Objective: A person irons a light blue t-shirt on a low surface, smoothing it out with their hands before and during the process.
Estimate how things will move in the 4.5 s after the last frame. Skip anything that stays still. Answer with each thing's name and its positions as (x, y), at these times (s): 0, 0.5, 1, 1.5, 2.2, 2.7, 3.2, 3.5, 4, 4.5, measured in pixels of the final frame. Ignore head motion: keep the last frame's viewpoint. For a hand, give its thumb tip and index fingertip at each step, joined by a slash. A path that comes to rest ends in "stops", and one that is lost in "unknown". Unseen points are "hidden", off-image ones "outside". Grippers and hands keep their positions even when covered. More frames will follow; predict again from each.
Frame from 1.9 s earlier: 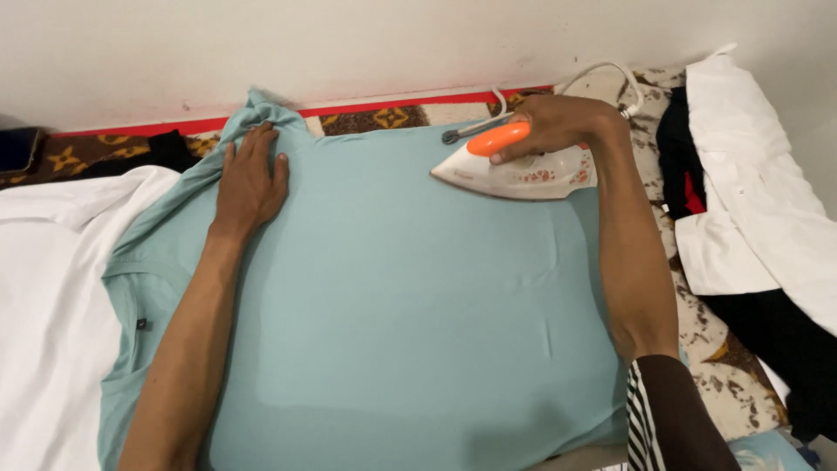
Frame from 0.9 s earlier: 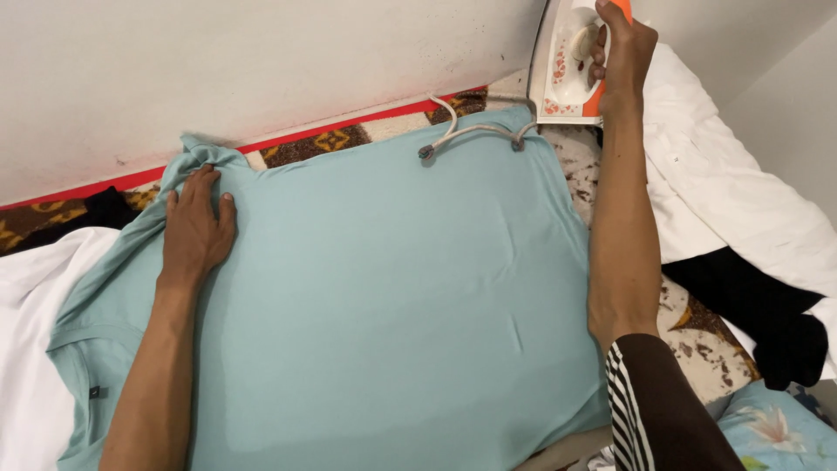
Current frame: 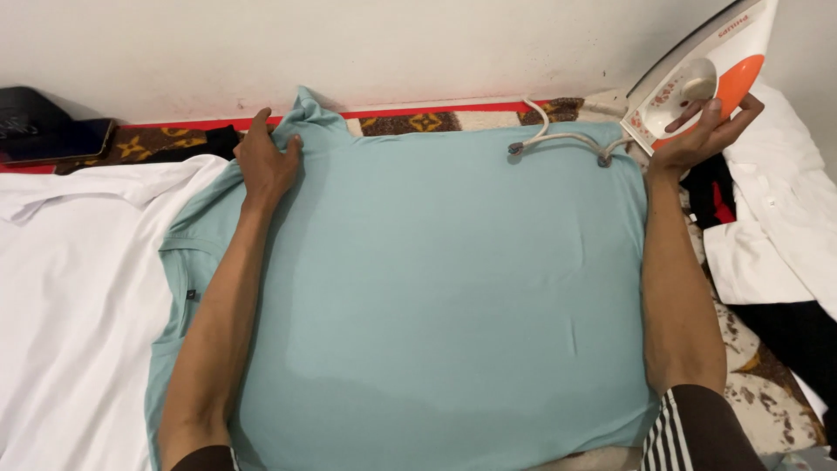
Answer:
white and orange iron: (696, 81) (701, 82) (698, 89) (690, 87) (660, 93) stops
light blue t-shirt: (432, 294) (429, 292) (428, 300) (428, 303) (429, 301) (425, 298) (427, 298) (427, 294) (416, 292) (416, 288)
left hand: (295, 139)/(269, 109) (288, 129)/(276, 106) (246, 138)/(271, 109) (259, 175)/(249, 154) (250, 175)/(245, 166) (233, 135)/(227, 103) (266, 143)/(245, 139) (246, 137)/(239, 136) (221, 151)/(224, 146) (191, 144)/(198, 141)
right hand: (723, 101)/(731, 86) (730, 107)/(720, 95) (745, 110)/(750, 96) (763, 84)/(769, 52) (419, 202)/(414, 179) (422, 176)/(429, 141) (422, 178)/(421, 156) (390, 172)/(390, 153) (354, 154)/(349, 137) (350, 157)/(346, 137)

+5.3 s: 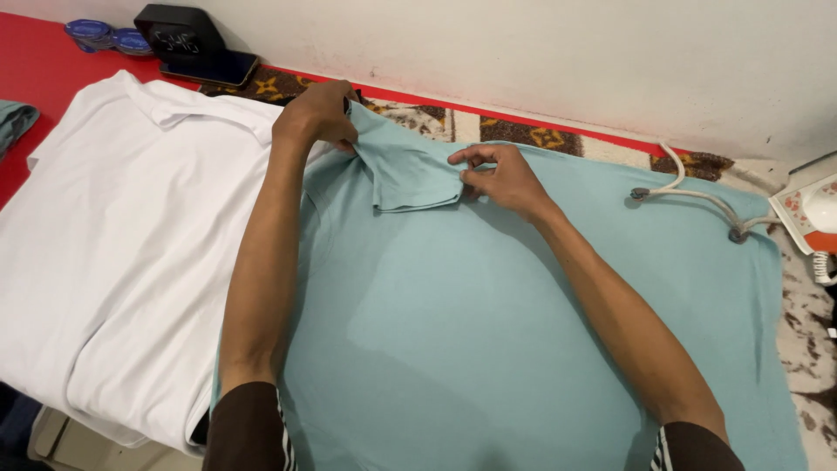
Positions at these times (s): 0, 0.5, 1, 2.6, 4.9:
white and orange iron: (813, 209) (813, 209) (813, 209) (813, 209) outside
left hand: (343, 149)/(353, 113) (364, 134)/(369, 94) (371, 149)/(368, 126) (343, 144)/(345, 127) (485, 184)/(476, 145)
right hand: (464, 179)/(451, 166) (455, 179)/(452, 162) (477, 204)/(464, 168) (392, 244)/(394, 236) outside

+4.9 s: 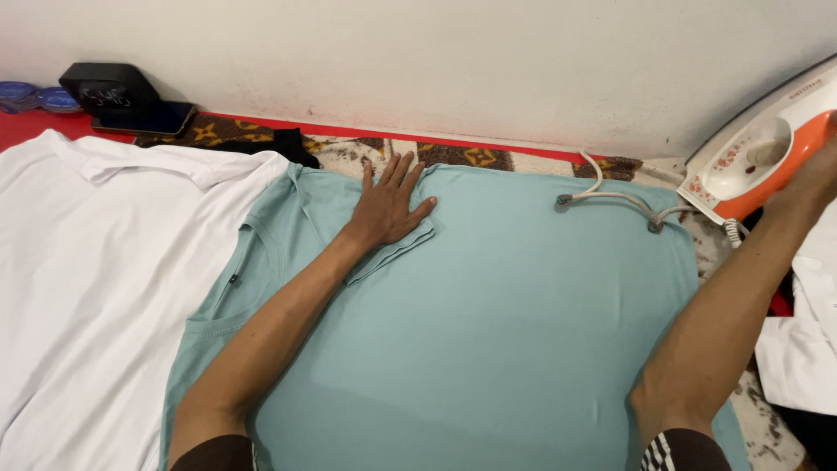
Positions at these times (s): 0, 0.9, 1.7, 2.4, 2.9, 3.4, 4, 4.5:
white and orange iron: (758, 150) (748, 143) (424, 224) (390, 192) (391, 230) (402, 248) (398, 207) (421, 226)
left hand: (433, 200)/(420, 164) (417, 181)/(409, 163) (310, 174)/(305, 154) (302, 179)/(316, 145) stops
right hand: outside/(821, 103) (826, 117)/(798, 118) (398, 198)/(416, 185) (349, 174)/(378, 155) (373, 230)/(368, 208) (388, 255)/(387, 231) (369, 195)/(386, 176) (397, 217)/(405, 197)

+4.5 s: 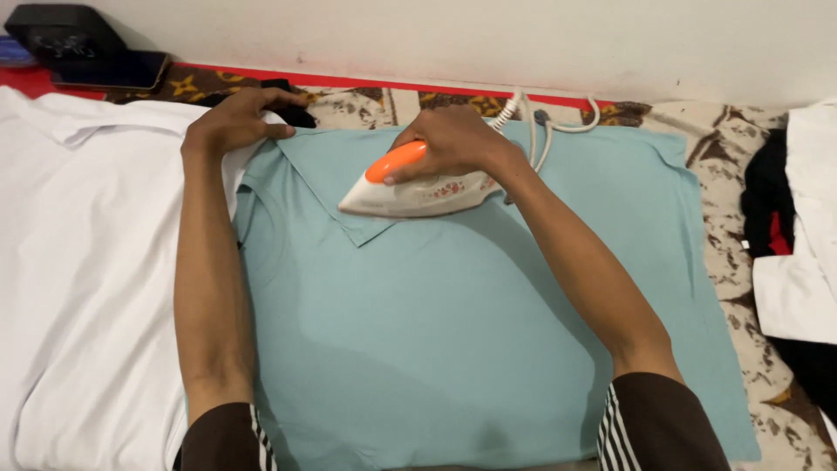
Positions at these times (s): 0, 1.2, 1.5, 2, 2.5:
white and orange iron: (418, 183) (745, 142) (828, 64) (789, 82) (796, 105)
light blue t-shirt: (477, 294) (477, 294) (477, 294) (477, 294) (465, 272)
right hand: (393, 174)/(401, 152) (769, 89)/(772, 117) outside outside/(822, 72) outside/(794, 134)

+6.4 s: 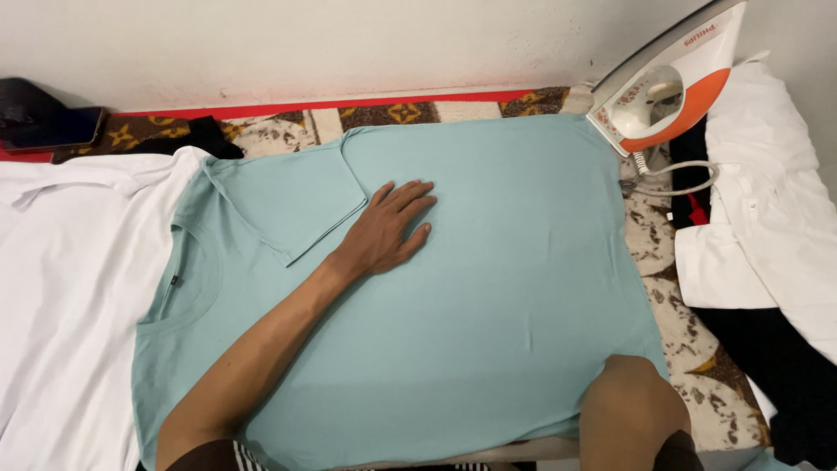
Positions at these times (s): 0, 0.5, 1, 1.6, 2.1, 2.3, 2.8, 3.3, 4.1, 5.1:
light blue t-shirt: (412, 290) (412, 290) (412, 290) (412, 290) (394, 273) (386, 271) (372, 287) (399, 282) (408, 272) (346, 303)
left hand: (428, 228)/(434, 202) (427, 231)/(435, 203) (502, 443)/(538, 394) (250, 419)/(226, 398) outside/(181, 470) outside outside/(119, 469) (197, 300)/(180, 264) (279, 271)/(274, 266) (136, 369)/(126, 363)

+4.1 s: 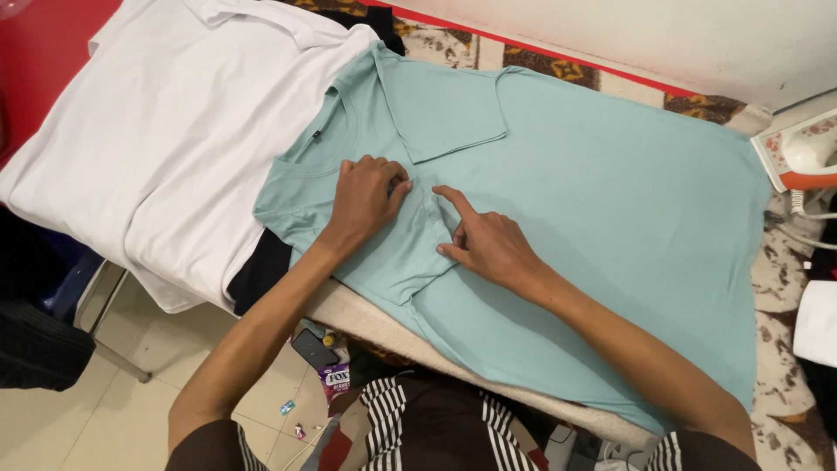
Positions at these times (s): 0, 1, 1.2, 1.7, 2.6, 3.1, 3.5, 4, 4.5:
white and orange iron: (802, 152) (802, 152) (802, 152) (820, 130) (424, 241) (375, 216) (392, 226) (434, 238) (419, 234)
light blue t-shirt: (530, 233) (504, 228) (498, 235) (527, 226) (446, 254) stops
left hand: (409, 186)/(404, 179) (273, 218)/(268, 210) (273, 221)/(268, 211) (276, 222)/(269, 216) (267, 219)/(259, 223) (262, 220)/(258, 224) (262, 219)/(259, 221) (262, 219)/(259, 221) (251, 225)/(256, 220)

